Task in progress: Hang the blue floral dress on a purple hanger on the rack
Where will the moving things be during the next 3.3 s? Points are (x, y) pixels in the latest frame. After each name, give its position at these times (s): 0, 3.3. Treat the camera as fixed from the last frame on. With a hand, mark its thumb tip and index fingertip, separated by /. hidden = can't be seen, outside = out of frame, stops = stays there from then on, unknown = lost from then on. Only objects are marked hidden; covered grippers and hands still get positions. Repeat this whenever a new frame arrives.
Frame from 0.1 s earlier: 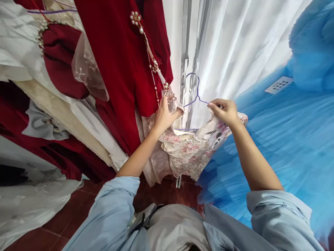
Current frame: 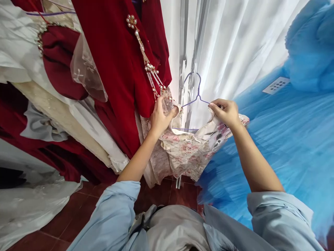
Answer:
purple wire hanger: (198, 98) (187, 105)
left hand: (175, 109)/(166, 97) (178, 159)/(175, 158)
right hand: (210, 104)/(210, 107) (188, 165)/(190, 165)

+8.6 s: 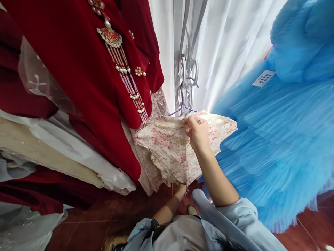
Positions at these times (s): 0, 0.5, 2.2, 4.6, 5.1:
cream dress with pink flowers: (180, 150) (182, 155) (216, 182) (283, 70) (283, 70)
purple wire hanger: (183, 105) (183, 105) (225, 110) hidden hidden
right hand: (186, 120)/(185, 124) (186, 126)/(185, 131) (282, 202)/(233, 147) unknown

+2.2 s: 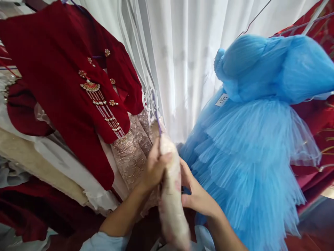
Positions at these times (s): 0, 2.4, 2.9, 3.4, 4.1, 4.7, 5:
cream dress with pink flowers: (171, 192) (211, 87) stops
white dress with blue flowers: hidden outside outside outside (154, 189) (142, 129) (144, 125)
purple wire hanger: hidden hidden hidden hidden (164, 157) (124, 91) (135, 86)

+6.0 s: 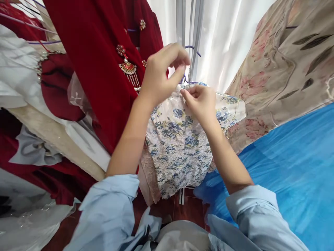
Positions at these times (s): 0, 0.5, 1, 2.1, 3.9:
white dress with blue flowers: (180, 139) (181, 138) (173, 136) (177, 133) (190, 153)
left hand: (182, 74)/(185, 78) (189, 87)/(186, 88) (194, 81)/(187, 84) (165, 91)/(163, 86) (158, 130)/(160, 130)
right hand: (181, 91)/(184, 97) (184, 88)/(184, 94) (180, 84)/(179, 96) (181, 152)/(179, 152) (217, 117)/(214, 119)

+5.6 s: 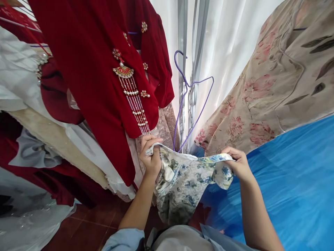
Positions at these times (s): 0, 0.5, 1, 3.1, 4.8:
white dress with blue flowers: (183, 181) (190, 172) (170, 164) (181, 144) (195, 151)
purple wire hanger: (189, 85) (192, 86) (183, 83) (183, 85) (224, 78)
left hand: (154, 145)/(160, 142) (174, 135)/(180, 142) (140, 108)/(144, 105) (128, 113)/(147, 113) unknown
right hand: (219, 159)/(221, 160) (204, 151)/(199, 130) (193, 138)/(186, 129) (229, 96)/(236, 108) (227, 86)/(228, 98)

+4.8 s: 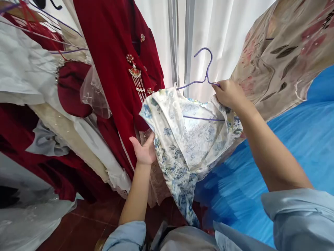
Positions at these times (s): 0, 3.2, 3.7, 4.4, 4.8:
white dress with blue flowers: (185, 143) (179, 137) (180, 136) (167, 147) (169, 143)
purple wire hanger: (207, 78) (186, 84) stops
red jacket with beaded brooch: (128, 73) (128, 73) (128, 73) (128, 88) hidden
right hand: (211, 85)/(213, 96) (177, 124)/(175, 131) (185, 87)/(183, 96) (180, 103)/(180, 105) (182, 104)/(183, 106)

